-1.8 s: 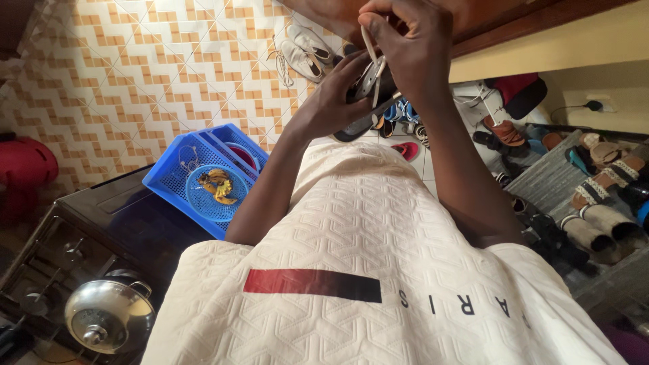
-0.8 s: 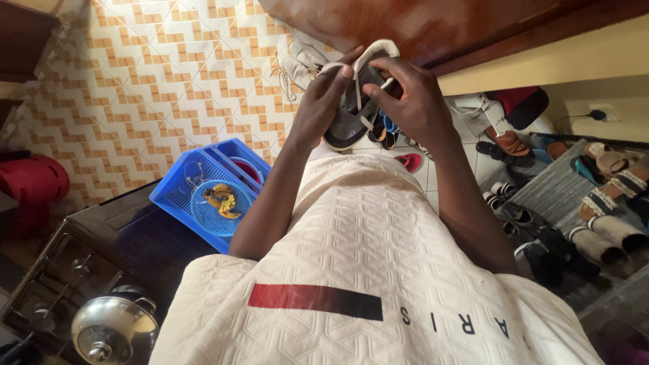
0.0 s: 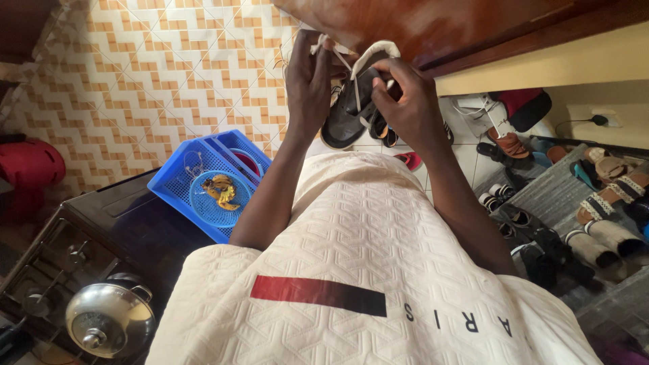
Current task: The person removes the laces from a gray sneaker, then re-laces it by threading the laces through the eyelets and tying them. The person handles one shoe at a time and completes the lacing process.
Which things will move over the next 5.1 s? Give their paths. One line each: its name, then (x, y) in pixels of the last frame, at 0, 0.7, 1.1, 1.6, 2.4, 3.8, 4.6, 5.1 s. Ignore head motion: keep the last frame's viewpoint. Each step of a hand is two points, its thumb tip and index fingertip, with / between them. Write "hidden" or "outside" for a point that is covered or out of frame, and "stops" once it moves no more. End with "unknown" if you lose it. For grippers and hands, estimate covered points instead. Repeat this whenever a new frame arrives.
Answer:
gray sneaker: (359, 95) (354, 97) (355, 97) (357, 102) (359, 99) (349, 82) (330, 80) (266, 70)
white shoelace: (345, 64) (338, 67) (355, 77) (363, 72) (362, 76) (358, 88) (389, 99) (439, 72)
left hand: (326, 40)/(333, 34) (310, 45)/(321, 54) (335, 61)/(361, 74) (348, 75)/(369, 77) (354, 75)/(368, 77) (328, 55)/(366, 61) (305, 58)/(328, 52) (231, 41)/(262, 36)
right hand: (374, 82)/(375, 68) (372, 86)/(372, 73) (374, 84)/(371, 74) (376, 78)/(379, 58) (378, 84)/(377, 68) (370, 105)/(375, 100) (440, 108)/(443, 112) (606, 96)/(600, 95)

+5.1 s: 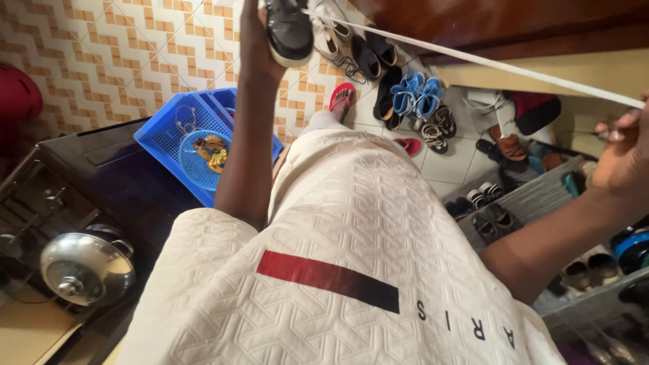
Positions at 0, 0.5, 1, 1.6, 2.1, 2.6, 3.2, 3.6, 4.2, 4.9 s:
gray sneaker: (289, 24) (252, 21) (324, 25) (350, 33) (350, 39) (348, 34) (365, 37) (353, 32) (288, 17) (172, 15)
white shoelace: (472, 59) (438, 50) (377, 32) (371, 30) (368, 37) (374, 52) (377, 37) (368, 38) (359, 47) (375, 25)
left hand: outside outside outside outside outside outside outside/(362, 2) outside outside (133, 15)/outside

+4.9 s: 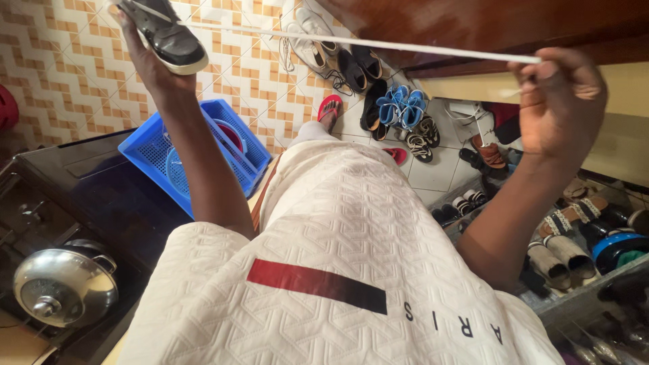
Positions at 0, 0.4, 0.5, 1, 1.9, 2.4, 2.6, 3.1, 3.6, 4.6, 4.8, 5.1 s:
gray sneaker: (165, 28) (255, 34) (276, 36) (332, 49) (346, 57) (351, 61) (354, 61) (356, 58) (356, 60) (358, 53) (357, 52) (359, 59)
white shoelace: (365, 43) (413, 21) (405, 25) (400, 62) (374, 90) (380, 80) (382, 80) (382, 85) (373, 83) (370, 101) stops
left hand: (126, 27)/(140, 11) (221, 15)/(242, 9) (244, 15)/(266, 10) (305, 23)/(328, 19) (323, 27)/(350, 39) (329, 32)/(342, 38) (333, 35)/(339, 34) (342, 39)/(338, 31) (342, 41)/(341, 32) (353, 42)/(335, 24) (355, 41)/(333, 20) (353, 42)/(335, 28)
right hand: (544, 70)/(549, 62) (524, 55)/(548, 24) (504, 56)/(526, 25) (442, 92)/(447, 60) (395, 62)/(392, 58) (368, 77)/(370, 80) (369, 76)/(373, 77) (364, 80)/(371, 79) (359, 84)/(366, 84) (365, 82)/(376, 69) stops

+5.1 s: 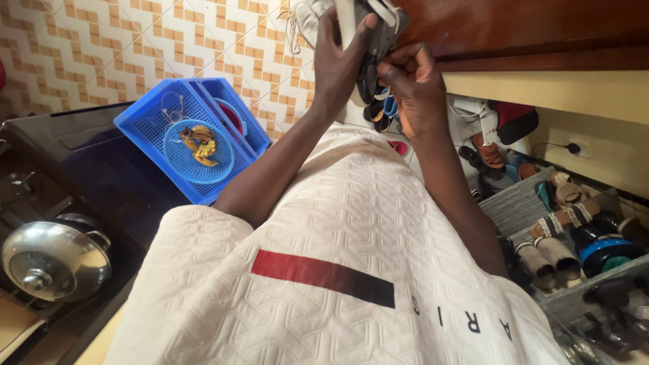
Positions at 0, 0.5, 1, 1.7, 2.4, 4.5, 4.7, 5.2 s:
gray sneaker: (375, 43) (369, 46) (380, 43) (383, 65) (381, 71) (277, 33) (304, 43) (367, 75)
white shoelace: (382, 91) (382, 65) (390, 26) (382, 101) (379, 95) (447, 27) (464, 35) (375, 91)
left hand: (372, 23)/(351, 7) (357, 16)/(364, 12) (378, 30)/(367, 7) (393, 44)/(384, 53) (391, 43)/(389, 61) outside/(298, 9) (289, 8)/(318, 19) (373, 32)/(384, 49)
right hand: (382, 67)/(395, 57) (386, 67)/(386, 59) (380, 75)/(385, 67) (385, 90)/(378, 93) (388, 85)/(385, 81) outside outside (391, 88)/(385, 67)

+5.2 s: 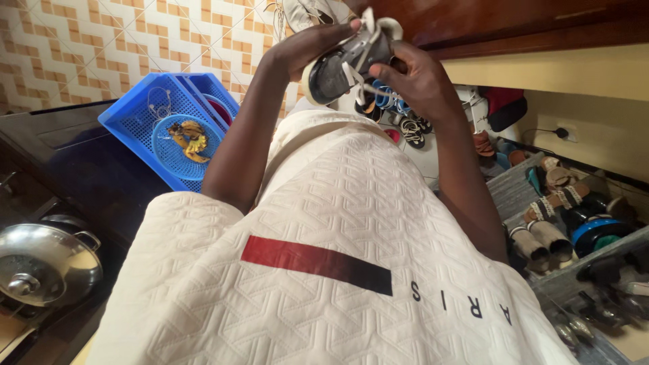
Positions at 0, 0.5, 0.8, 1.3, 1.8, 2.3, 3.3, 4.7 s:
gray sneaker: (350, 63) (373, 24) (345, 11) (353, 7) (344, 20) (335, 36) (360, 44) (369, 45)
white shoelace: (357, 77) (372, 54) (348, 50) (374, 24) (359, 43) (409, 24) (383, 28) (394, 25)
left hand: (353, 19)/(366, 37) (335, 57)/(350, 4) (352, 11)/outside (373, 4)/outside outside outside/(329, 1) (345, 4)/(357, 29) (353, 7)/(358, 25)
right hand: (372, 72)/(366, 53) (412, 28)/(409, 46) (386, 44)/(375, 53) (364, 38)/(373, 36) (357, 62)/(362, 67) (466, 11)/(469, 15) (385, 47)/(388, 43) (389, 47)/(387, 44)

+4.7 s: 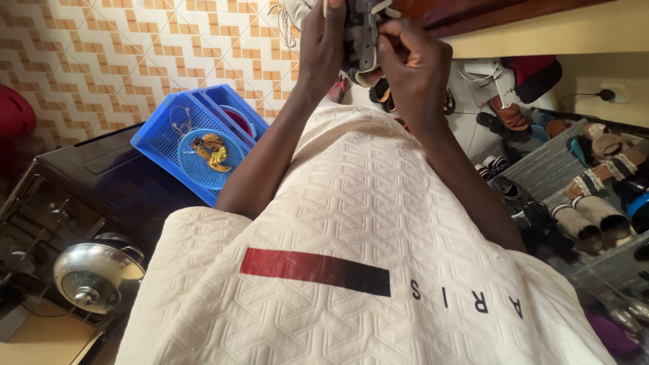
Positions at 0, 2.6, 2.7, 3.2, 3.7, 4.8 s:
gray sneaker: (361, 36) (249, 4) (258, 6) (339, 26) (339, 25) (333, 23)
white shoelace: (381, 12) (475, 78) (468, 76) (379, 35) (385, 49) (387, 60)
left hand: (337, 0)/(348, 17) outside (300, 4)/(299, 1) (357, 60)/(350, 31) (354, 58)/(351, 37) (355, 49)/(350, 30)
right hand: (379, 37)/(377, 34) (599, 138)/(609, 122) (582, 117)/(591, 103) (412, 18)/(424, 24) (423, 33)/(434, 40) (415, 72)/(418, 73)

